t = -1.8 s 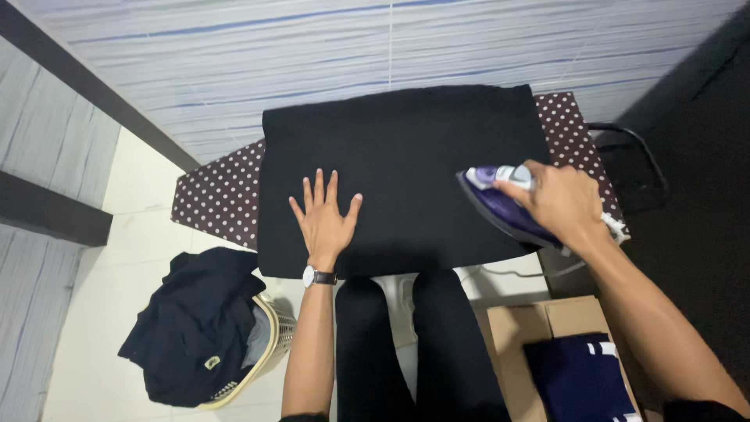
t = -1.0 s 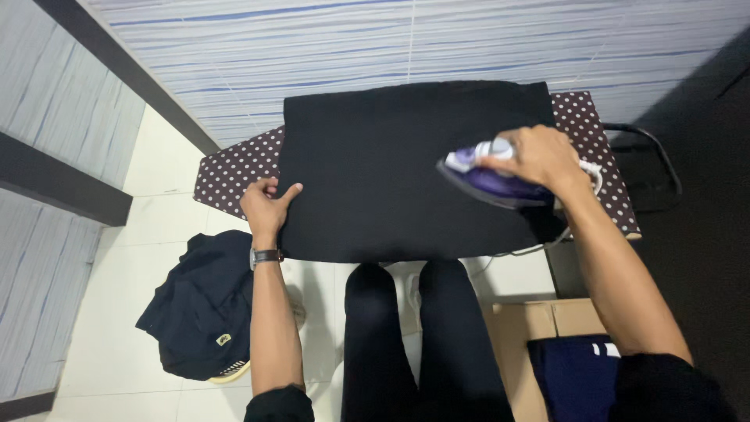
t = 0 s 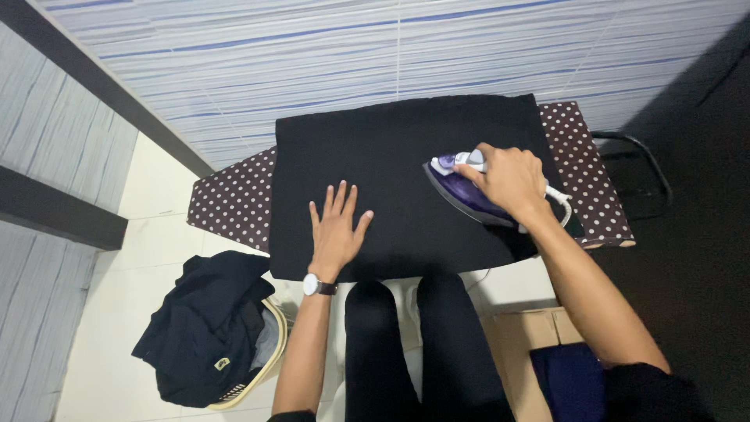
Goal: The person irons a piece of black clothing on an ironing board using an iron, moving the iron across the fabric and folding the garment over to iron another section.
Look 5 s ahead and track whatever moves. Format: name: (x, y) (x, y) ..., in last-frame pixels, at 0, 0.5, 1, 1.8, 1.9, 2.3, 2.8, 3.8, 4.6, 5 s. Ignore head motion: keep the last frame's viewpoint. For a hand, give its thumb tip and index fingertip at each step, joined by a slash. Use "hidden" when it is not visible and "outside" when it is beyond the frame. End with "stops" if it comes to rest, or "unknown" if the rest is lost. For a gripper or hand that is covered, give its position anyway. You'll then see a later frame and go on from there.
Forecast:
purple and white steam iron: (475, 188) (491, 190) (500, 176) (449, 175) (444, 184) (426, 177) (408, 172) (386, 166) (371, 187) (363, 168)
left hand: (369, 211)/(354, 189) (372, 213)/(356, 188) (372, 213)/(356, 191) (342, 214)/(327, 197) (335, 214)/(320, 196) (320, 208)/(309, 194) (314, 206)/(307, 196) (307, 208)/(302, 197) (294, 207)/(279, 190) (291, 210)/(276, 191)
right hand: (457, 169)/(476, 161) (474, 178)/(493, 167) (478, 164)/(498, 157) (421, 163)/(440, 150) (419, 186)/(430, 167) (398, 165)/(417, 154) (379, 156)/(403, 151) (354, 148)/(378, 137) (342, 180)/(362, 162) (330, 148)/(356, 141)

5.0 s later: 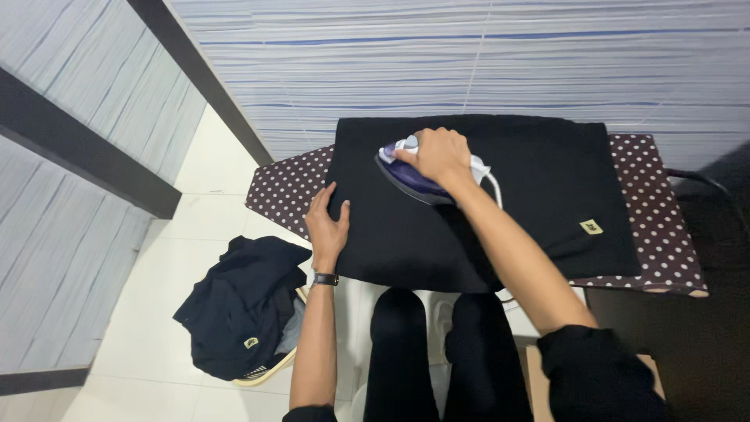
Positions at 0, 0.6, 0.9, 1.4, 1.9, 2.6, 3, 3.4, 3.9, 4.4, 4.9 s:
purple and white steam iron: (422, 171) (409, 169) (406, 175) (394, 179) (380, 176) (391, 206) (405, 219) (405, 233) (401, 238) (496, 221) (501, 225)
left hand: (345, 203)/(334, 183) (345, 204)/(332, 182) (343, 204)/(329, 181) (332, 205)/(319, 177) (318, 211)/(301, 177) (311, 200)/(297, 181) (339, 190)/(336, 183) (336, 190)/(330, 180) (335, 192)/(334, 187) (388, 221)/(384, 204) (415, 245)/(408, 223)
right hand: (394, 148)/(418, 144) (383, 151)/(404, 141) (372, 169)/(393, 156) (361, 175)/(379, 158) (348, 173)/(364, 154) (357, 202)/(376, 184) (374, 221)/(391, 201) (377, 240)/(388, 216) (372, 245)/(386, 222) (468, 201)/(493, 193) (476, 213)/(499, 200)

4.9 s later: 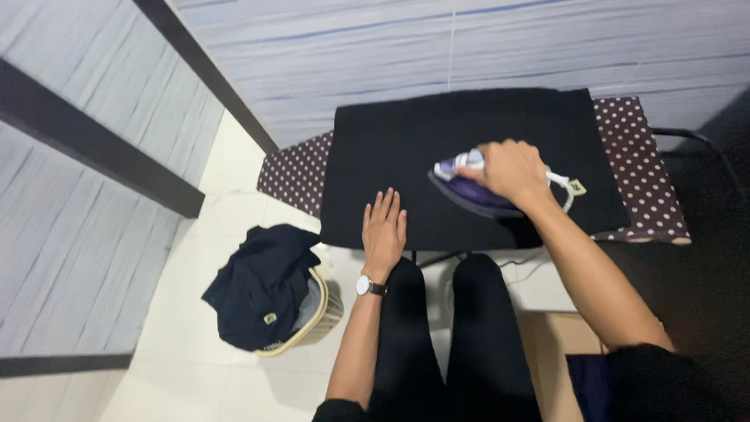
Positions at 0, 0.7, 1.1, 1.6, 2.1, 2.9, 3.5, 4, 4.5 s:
purple and white steam iron: (480, 186) (478, 192) (464, 186) (464, 197) (480, 200) (479, 192) (476, 191) (469, 190) (452, 183)
left hand: (405, 212)/(399, 194) (406, 220)/(397, 202) (406, 223)/(399, 205) (405, 222)/(397, 205) (404, 222)/(395, 205) (402, 221)/(393, 204) (400, 223)/(392, 205) (388, 229)/(377, 212) (362, 224)/(340, 213)
right hand: (455, 176)/(480, 164) (450, 169)/(477, 159) (439, 171)/(462, 166) (434, 189)/(457, 180) (452, 190)/(474, 182) (456, 170)/(479, 165) (455, 173)/(480, 167) (443, 177)/(467, 169) (423, 171)/(446, 162)

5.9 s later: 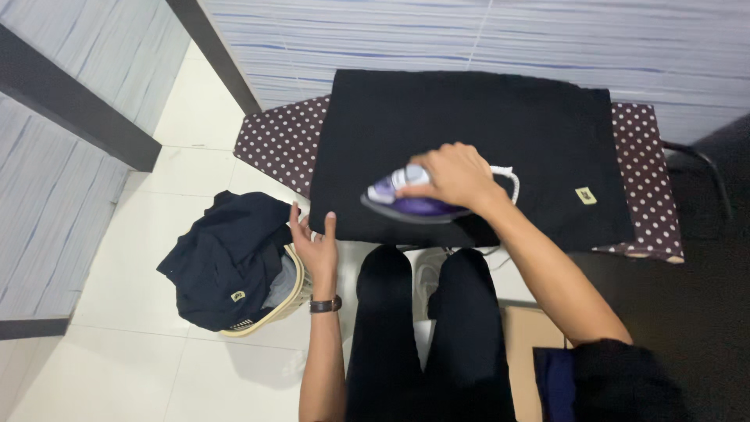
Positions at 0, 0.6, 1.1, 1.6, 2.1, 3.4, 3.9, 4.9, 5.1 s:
purple and white steam iron: (422, 196) (398, 180) (377, 173) (382, 209) (412, 192) (574, 153) (563, 168) (558, 129) (554, 123)
left hand: (334, 219)/(293, 203) (332, 227)/(321, 224) (323, 234)/(323, 236) (319, 231)/(324, 237) (317, 230)/(317, 233) (425, 172)/(416, 147) stops
right hand: (396, 201)/(412, 182) (366, 173)/(390, 158) (341, 174)/(364, 157) (356, 219)/(365, 195) (376, 185)/(398, 167) (569, 111)/(600, 126) (547, 150)/(568, 144) (551, 88)/(577, 97) (540, 96)/(560, 101)

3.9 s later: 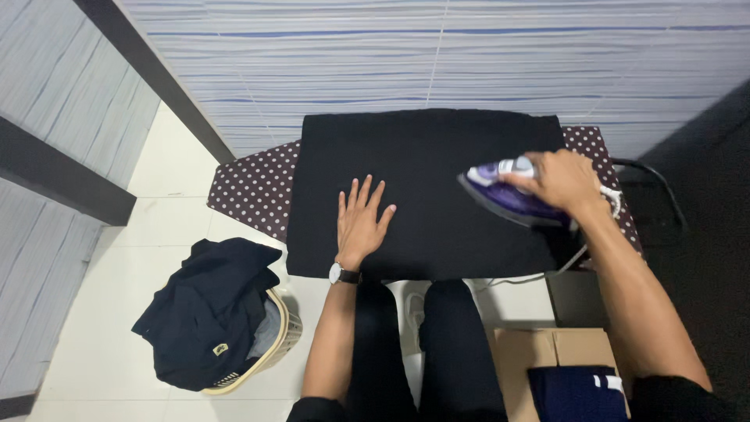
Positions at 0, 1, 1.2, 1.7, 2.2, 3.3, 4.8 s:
purple and white steam iron: (520, 193) (512, 157) (508, 152) (497, 161) (488, 179) (480, 186) (463, 172)
left hand: (394, 208)/(384, 185) (394, 206)/(383, 183) (397, 206)/(385, 183) (396, 206)/(385, 186) (425, 277)/(449, 244) (348, 203)/(337, 184) (339, 203)/(321, 186)
right hand: (503, 178)/(523, 170) (500, 121)/(525, 127) (492, 129)/(512, 131) (470, 141)/(487, 138) (465, 158)/(481, 152) (457, 160)/(478, 158) (439, 154)/(457, 150)

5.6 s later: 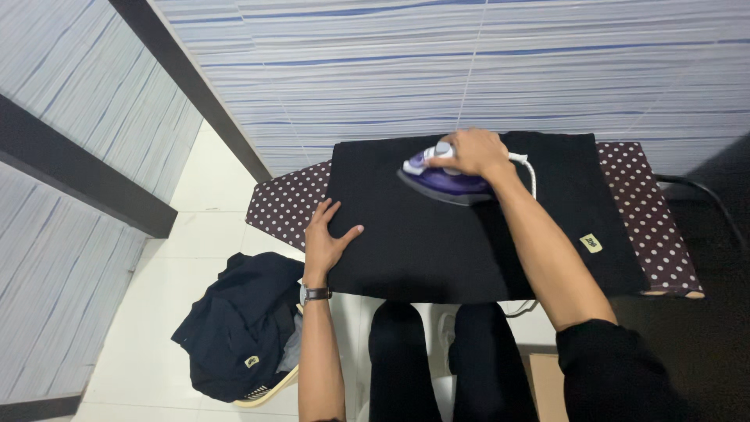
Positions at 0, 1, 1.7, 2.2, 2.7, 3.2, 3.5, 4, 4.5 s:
purple and white steam iron: (451, 175) (378, 165) (521, 179) (556, 202) (531, 164) (452, 161) (428, 163) (529, 177) (549, 195)
left hand: (365, 227)/(340, 203) (361, 230)/(337, 205) (364, 227)/(342, 205) (411, 214)/(385, 192) (411, 211)/(383, 192) (408, 211)/(381, 191) stops
right hand: (421, 166)/(438, 157) (353, 149)/(370, 137) (505, 148)/(529, 149) (531, 182)/(547, 172) (506, 139)/(526, 137) (428, 143)/(446, 133) (405, 145)/(421, 135) (508, 151)/(536, 150) (529, 169)/(557, 166)

